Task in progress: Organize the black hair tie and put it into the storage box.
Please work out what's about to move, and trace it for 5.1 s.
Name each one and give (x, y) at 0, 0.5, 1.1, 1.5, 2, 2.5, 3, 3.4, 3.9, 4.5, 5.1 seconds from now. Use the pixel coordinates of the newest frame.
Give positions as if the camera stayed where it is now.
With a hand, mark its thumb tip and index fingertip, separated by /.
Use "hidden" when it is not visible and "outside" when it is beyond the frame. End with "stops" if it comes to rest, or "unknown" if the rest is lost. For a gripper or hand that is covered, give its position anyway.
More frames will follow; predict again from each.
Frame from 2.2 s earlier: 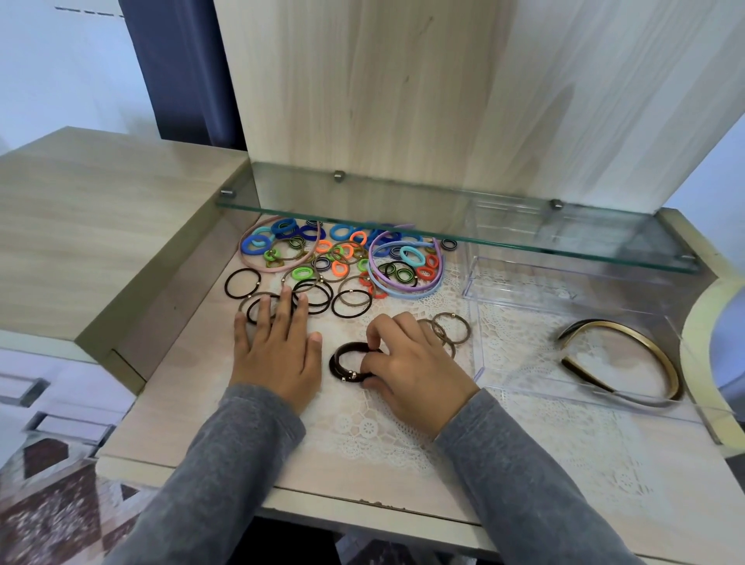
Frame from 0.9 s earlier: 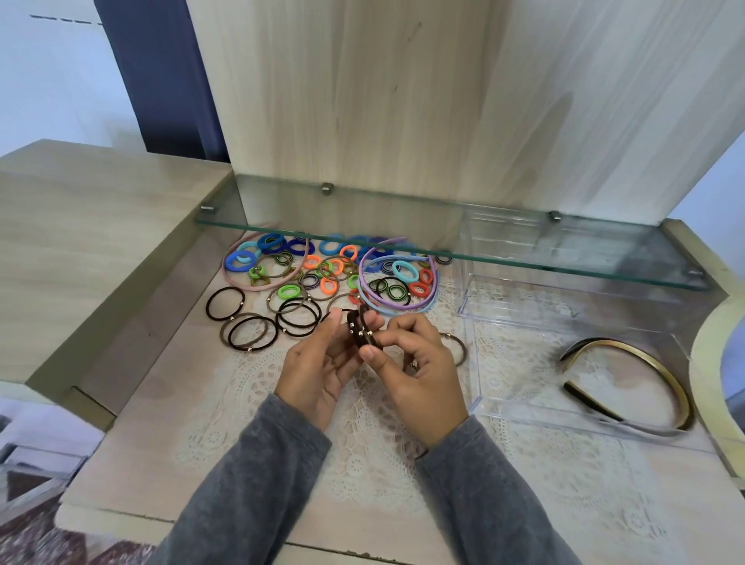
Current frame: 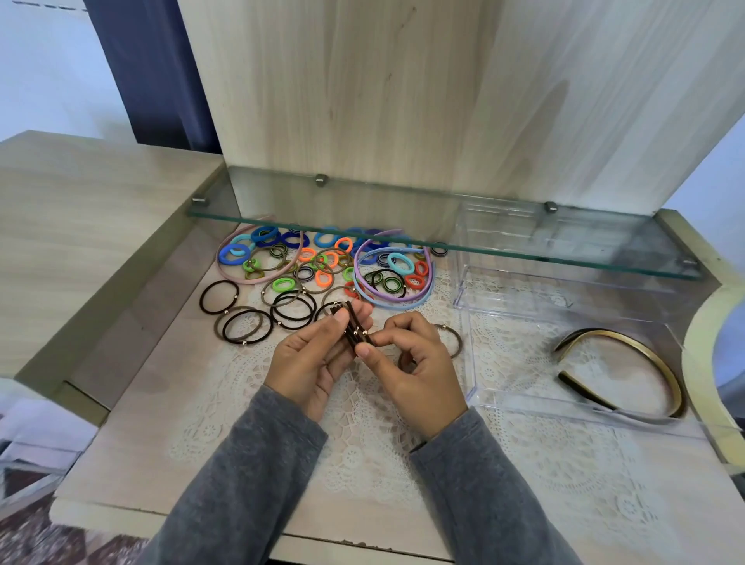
bunch of black hair ties: (354, 327) (356, 330) (356, 332) (355, 333) (352, 328) (356, 314) (470, 319) (505, 338) (493, 366) (495, 375) (498, 379)
left hand: (342, 317)/(365, 307) (351, 321)/(371, 315) (350, 322)/(372, 314) (354, 322)/(374, 321) (350, 319)/(368, 317) (335, 291)/(363, 293) (460, 302)/(458, 318) (500, 309)/(493, 333) (489, 348)/(481, 344) (499, 362)/(485, 349) (488, 329)/(480, 334)
right hand: (358, 344)/(358, 340) (359, 341)/(360, 337) (365, 338)/(362, 333) (364, 339)/(360, 338) (352, 349)/(353, 343) (370, 332)/(372, 325) (490, 339)/(498, 339) (523, 371)/(524, 369) (493, 397)/(502, 399) (554, 350)/(527, 344) (532, 357)/(514, 361)

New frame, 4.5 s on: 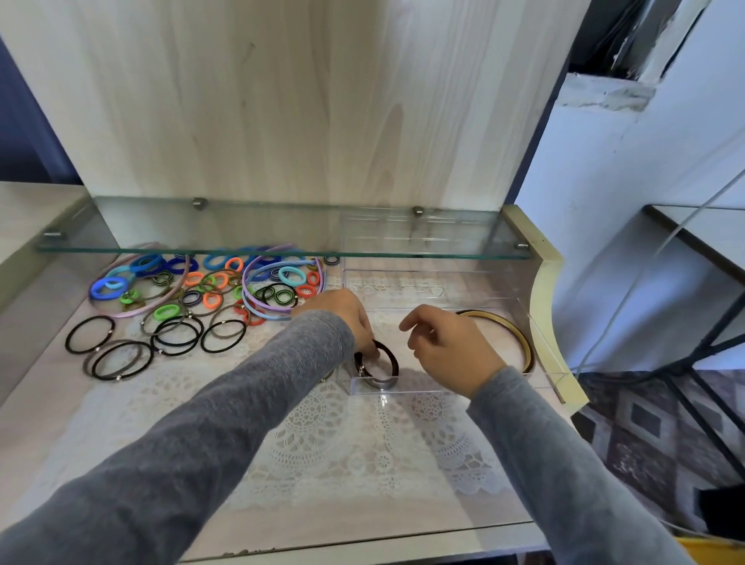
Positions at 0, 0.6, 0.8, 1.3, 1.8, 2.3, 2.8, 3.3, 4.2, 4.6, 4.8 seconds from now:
brown hair tie with gold bead: (308, 354) (308, 354) (308, 354) (308, 354) (308, 354) (308, 354) hidden hidden hidden hidden (273, 336)
left hand: (382, 352)/(370, 343) (367, 324)/(364, 330) (354, 331)/(364, 331) (353, 337)/(364, 330) (351, 335)/(369, 323) (283, 354)/(296, 335) (273, 365)/(289, 356) (251, 371)/(257, 373) (192, 338)/(192, 333) (209, 325)/(203, 318) (202, 327)/(195, 322)
right hand: (421, 333)/(400, 331) (409, 343)/(397, 349) (400, 340)/(393, 346) (400, 338)/(391, 346) (399, 339)/(395, 342) (399, 330)/(393, 328) (301, 382)/(296, 362) (300, 391)/(287, 363) (285, 346)/(274, 334) (270, 336)/(282, 333) (279, 347)/(278, 342)

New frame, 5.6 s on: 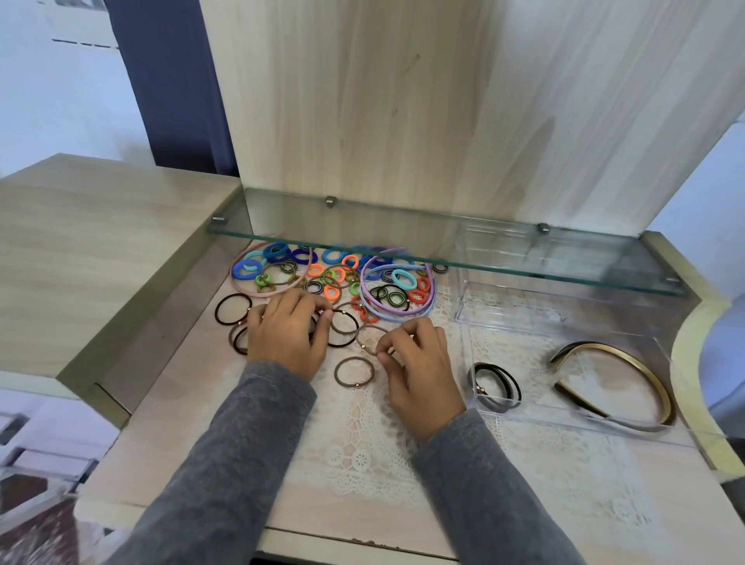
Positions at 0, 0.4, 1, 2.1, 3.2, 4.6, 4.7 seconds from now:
brown hair tie with gold bead: (374, 340) (353, 363) (353, 370) hidden hidden hidden hidden
black hair tie with gold bead: (340, 330) (341, 330) (347, 348) (354, 365) (354, 365) hidden hidden
brown hair tie with gold bead: (291, 305) (291, 305) (291, 305) (291, 305) hidden (333, 317) (331, 318)
left hand: (324, 310)/(321, 309) (321, 322)/(321, 319) (323, 356)/(327, 354) (331, 380)/(336, 376) (335, 332)/(337, 330) (345, 326)/(337, 322) (338, 329)/(331, 325)
right hand: (387, 350)/(382, 349) (386, 372)/(370, 368) (392, 364)/(375, 354) (418, 378)/(399, 360) (421, 368)/(409, 358) (406, 365)/(395, 350) (405, 364)/(396, 351)

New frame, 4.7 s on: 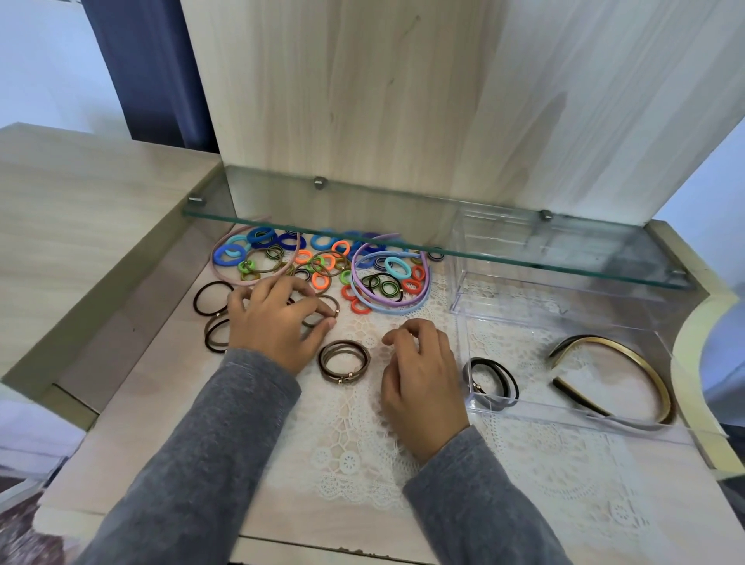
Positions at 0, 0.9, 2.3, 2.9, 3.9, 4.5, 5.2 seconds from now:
bunch of brown hair ties: (343, 361) (343, 361) (345, 362) (365, 317) (376, 316) (378, 317) (372, 321)
brown hair tie with gold bead: (320, 309) (349, 347) hidden hidden hidden hidden hidden
left hand: (326, 321)/(320, 316) (324, 353)/(328, 353) (302, 333)/(304, 301) (327, 308)/(338, 303) (359, 309)/(373, 316) (348, 304)/(361, 316) (361, 308)/(379, 310)
right hand: (398, 359)/(388, 345) (392, 364)/(387, 349) (360, 384)/(361, 373) (365, 339)/(372, 333) (374, 332)/(378, 328) (376, 333)/(381, 329) (372, 336)/(373, 330)

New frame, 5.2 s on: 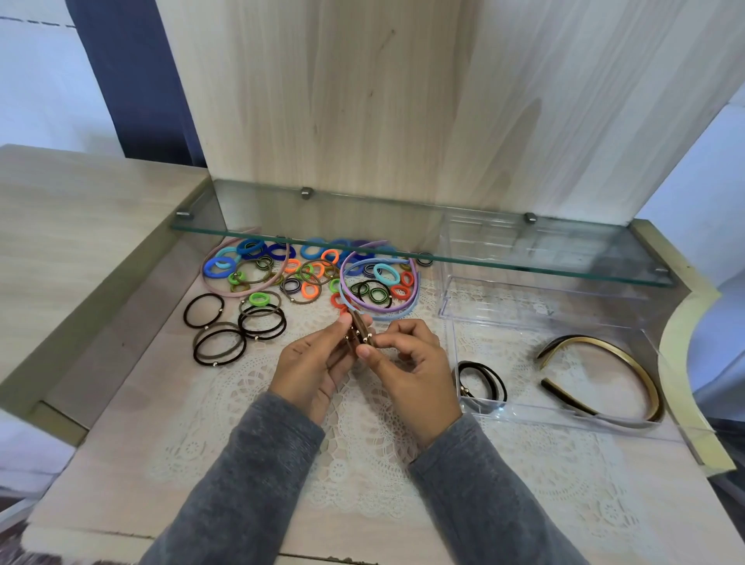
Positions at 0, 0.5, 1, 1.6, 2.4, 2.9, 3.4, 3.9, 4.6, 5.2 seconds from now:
bunch of brown hair ties: (359, 328) (361, 330) (365, 334) (363, 333) (354, 331) (423, 334) (529, 341) (539, 375) (536, 386) (535, 391)
left hand: (346, 316)/(365, 317) (357, 332)/(370, 327) (360, 331)/(374, 329) (361, 330)/(376, 331) (340, 312)/(357, 313) (406, 323)/(410, 332) (508, 315)/(503, 333) (516, 361)/(511, 351) (528, 380)/(517, 358) (537, 370)/(515, 356)
right hand: (358, 343)/(360, 337) (361, 342)/(362, 340) (362, 344)/(364, 341) (355, 350)/(355, 339) (355, 350)/(356, 341) (434, 347)/(434, 347) (534, 374)/(538, 369) (543, 382)/(513, 374) (560, 391)/(514, 386) (598, 372)/(557, 375)

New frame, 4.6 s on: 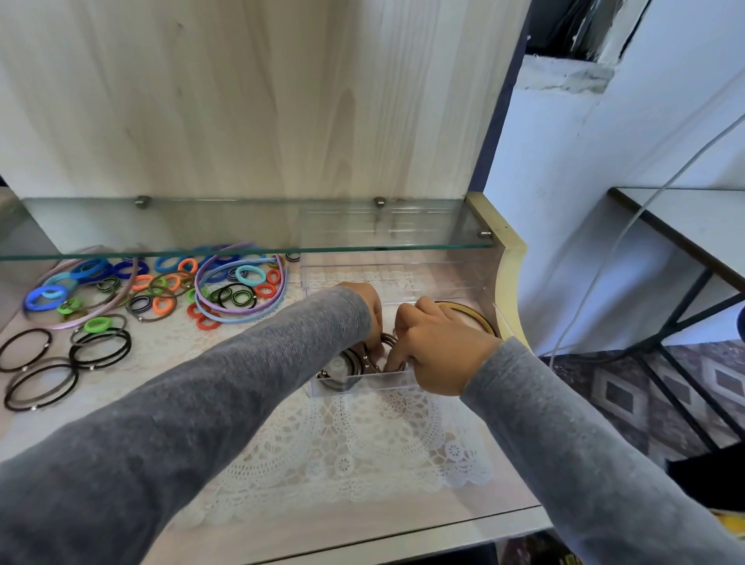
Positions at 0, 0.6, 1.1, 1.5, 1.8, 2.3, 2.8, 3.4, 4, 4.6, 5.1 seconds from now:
bunch of brown hair ties: (381, 354) (383, 358) (386, 360) (384, 363) (385, 363) (383, 365) (380, 373) stops
left hand: (385, 351)/(379, 332) (392, 339)/(376, 331) (389, 354)/(390, 336) (393, 355)/(392, 339) (389, 351)/(388, 335) (388, 342)/(386, 338) (337, 311)/(361, 326) (315, 342)/(326, 356) (308, 341)/(315, 347) (310, 332)/(315, 342) (315, 329)/(324, 340)
right hand: (407, 354)/(371, 359) (433, 330)/(405, 340) (415, 341)/(405, 346) (408, 341)/(401, 344) (409, 340)/(402, 347) (409, 332)/(402, 339) (417, 330)/(392, 341) (360, 335)/(345, 337) (341, 338)/(347, 337) (339, 332)/(342, 338) (342, 342)/(347, 347)

